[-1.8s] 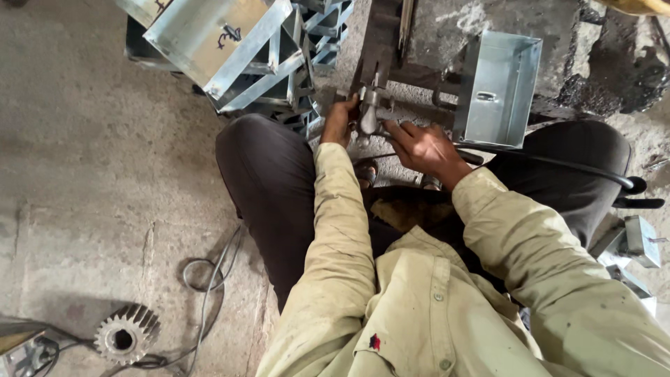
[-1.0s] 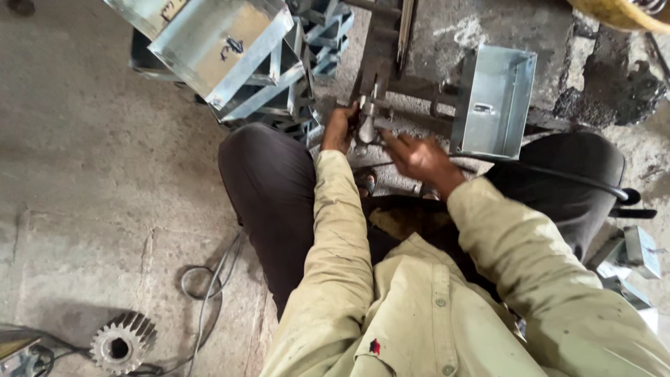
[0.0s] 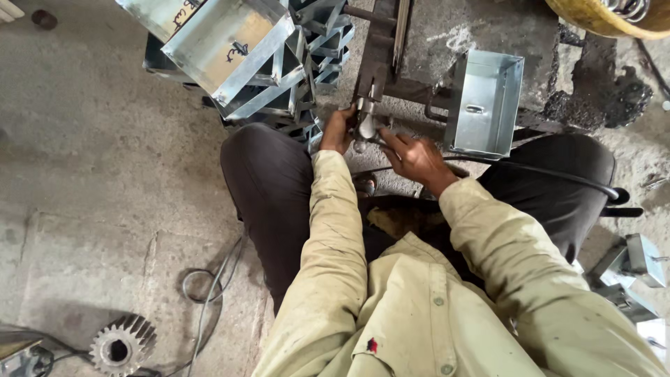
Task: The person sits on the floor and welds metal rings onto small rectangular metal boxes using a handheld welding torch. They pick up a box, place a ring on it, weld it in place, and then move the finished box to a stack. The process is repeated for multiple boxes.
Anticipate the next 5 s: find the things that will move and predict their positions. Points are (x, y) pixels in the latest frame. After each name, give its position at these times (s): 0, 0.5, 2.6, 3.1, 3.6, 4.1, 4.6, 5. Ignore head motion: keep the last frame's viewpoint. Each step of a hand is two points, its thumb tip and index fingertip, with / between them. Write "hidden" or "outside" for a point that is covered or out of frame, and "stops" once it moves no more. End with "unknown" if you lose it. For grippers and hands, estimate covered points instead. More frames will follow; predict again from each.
ball-peen hammer: (376, 137) (384, 152) (539, 74) stops
black welding electrode holder: (622, 205) (622, 205) (624, 176) (425, 177) (419, 177) (415, 169) stops
left hand: (352, 103)/(358, 112) (345, 101)/(357, 103) (337, 121)/(327, 126) (314, 115)/(307, 124) stops
right hand: (384, 150)/(380, 129) (390, 170)/(396, 141) outside/(661, 104) (421, 188)/(433, 148) (419, 189)/(415, 156) (419, 182)/(417, 147) stops

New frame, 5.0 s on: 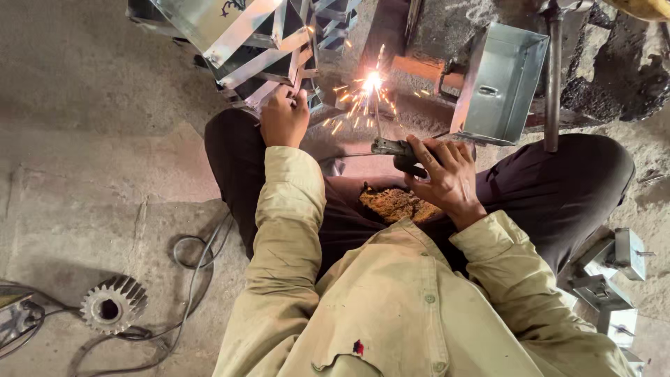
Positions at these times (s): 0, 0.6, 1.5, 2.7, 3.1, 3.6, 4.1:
black welding electrode holder: (407, 156) (404, 154) (444, 124) (451, 126) (563, 139) (605, 247) (583, 243)
left hand: (303, 90)/(295, 94) (300, 87)/(295, 96) (301, 83)/(295, 90) (310, 82)/(302, 90) (339, 102)/(325, 96) (368, 102)/(362, 93) (364, 88)/(358, 91)
right hand: (411, 169)/(410, 136) (406, 170)/(408, 132) (413, 147)/(461, 103) (415, 148)/(459, 106) (518, 155)/(580, 131) (628, 255)/(601, 221) (595, 246)/(547, 227)

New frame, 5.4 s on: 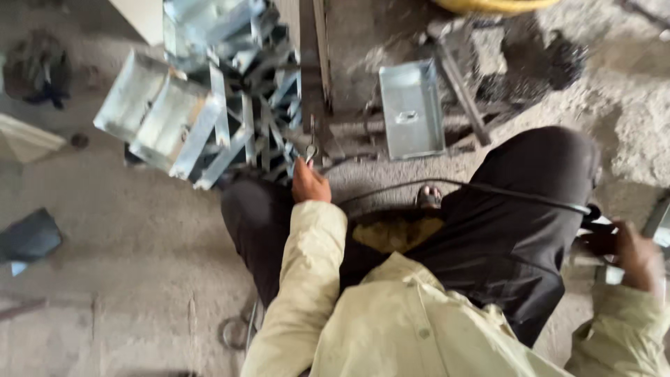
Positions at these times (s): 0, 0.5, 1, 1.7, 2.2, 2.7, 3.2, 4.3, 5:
ball-peen hammer: (456, 75) (441, 83) (444, 76) (457, 99) (340, 109) (338, 131) (397, 104) (487, 100) (485, 100)
black welding electrode holder: (597, 223) (568, 213) stops
metal ring with latch tab: (311, 150) (312, 146) (316, 149) (320, 146) (310, 146) (291, 170) (289, 174) (356, 99) (321, 96)
left hand: (313, 167)/(308, 157) (319, 156)/(325, 160) (324, 156)/(326, 161) (331, 152)/(326, 143) (318, 161)/(316, 153) (303, 182)/(302, 182) (303, 189)/(298, 190) (315, 92)/(327, 111) (297, 93)/(297, 107)
right hand: (621, 220)/(595, 229) (458, 115)/(468, 104) (455, 106)/(460, 94) (462, 159)/(449, 140) (354, 145)/(349, 118) (358, 150)/(349, 125) (406, 133)/(398, 100) (479, 131)/(483, 104) (476, 144)/(491, 114)

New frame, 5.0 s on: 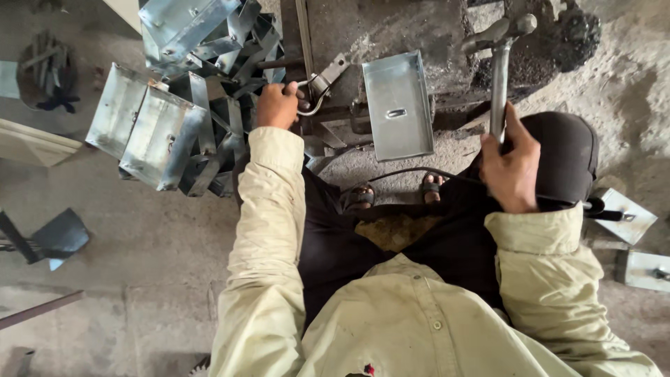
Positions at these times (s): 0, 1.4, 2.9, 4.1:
ball-peen hammer: (499, 84) (339, 106) (349, 110) (453, 65)
metal ring with latch tab: (316, 88) (307, 94) (312, 99) (295, 45)
left hand: (294, 82)/(296, 97) (293, 81)/(285, 87) (297, 85)/(294, 93) (272, 34)/(279, 49)
right hand: (488, 136)/(507, 99) (347, 171)/(346, 133) (365, 170)/(363, 137) (451, 123)/(471, 88)

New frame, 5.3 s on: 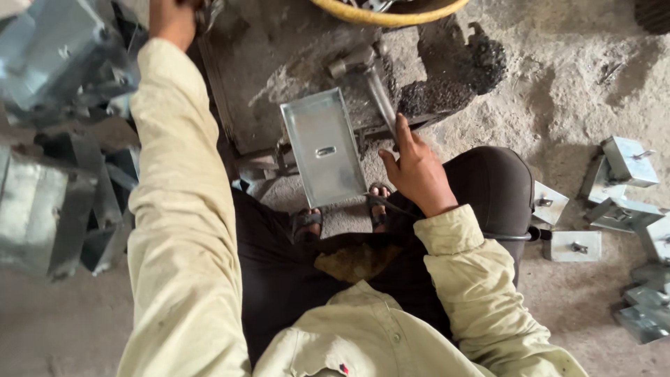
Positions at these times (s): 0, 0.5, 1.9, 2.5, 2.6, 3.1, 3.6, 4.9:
ball-peen hammer: (380, 97) (382, 95) (392, 87) (392, 87) (392, 87) (393, 91) (395, 83) hidden
slotted rectangular metal box: (325, 148) (325, 148) (325, 148) (325, 148) (325, 148) (325, 148) (326, 111) (341, 114)
metal ring with latch tab: hidden hidden (332, 114) (343, 136) (336, 123) (327, 134) (333, 113) (348, 122)
right hand: (383, 151)/(406, 112) (386, 149)/(406, 109) (388, 129)/(395, 101) (351, 131)/(357, 125) (348, 131)/(357, 121) (392, 120)/(404, 89) (415, 117)/(414, 102) (495, 210)/(524, 187)

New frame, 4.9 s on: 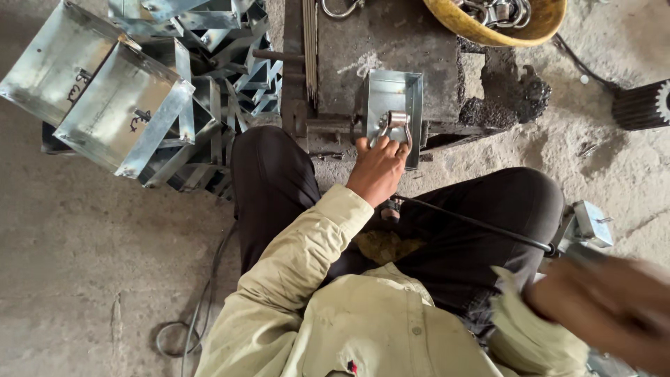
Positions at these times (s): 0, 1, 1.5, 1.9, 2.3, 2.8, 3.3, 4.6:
ball-peen hammer: hidden (480, 118) (443, 130) (420, 107) (441, 89) (433, 89) (434, 85) (433, 112)
black welding electrode holder: (555, 251) (555, 251) (555, 251) (555, 251) (555, 251) (555, 251) (555, 251) (624, 189)
slotted rectangular metal box: (393, 117) (391, 117) (382, 42) (381, 45) (383, 46) (372, 54) (371, 48) (371, 70)
metal ring with latch tab: (396, 126) (382, 131) (381, 74) (385, 74) (389, 76) (380, 79) (369, 40) (370, 64)
left hand: (399, 167)/(404, 148) (403, 163)/(391, 150) outside/(365, 16) outside/(367, 30) (378, 1)/(364, 39) outside/(359, 41) (368, 97)/(365, 110) (366, 59)/(367, 54)
right hand: (525, 212)/(554, 193) (457, 171)/(481, 140) (438, 178)/(454, 150) (424, 158)/(441, 124) (438, 140)/(457, 107) (438, 137)/(447, 106) (433, 129)/(441, 106) (639, 211)/(610, 178)

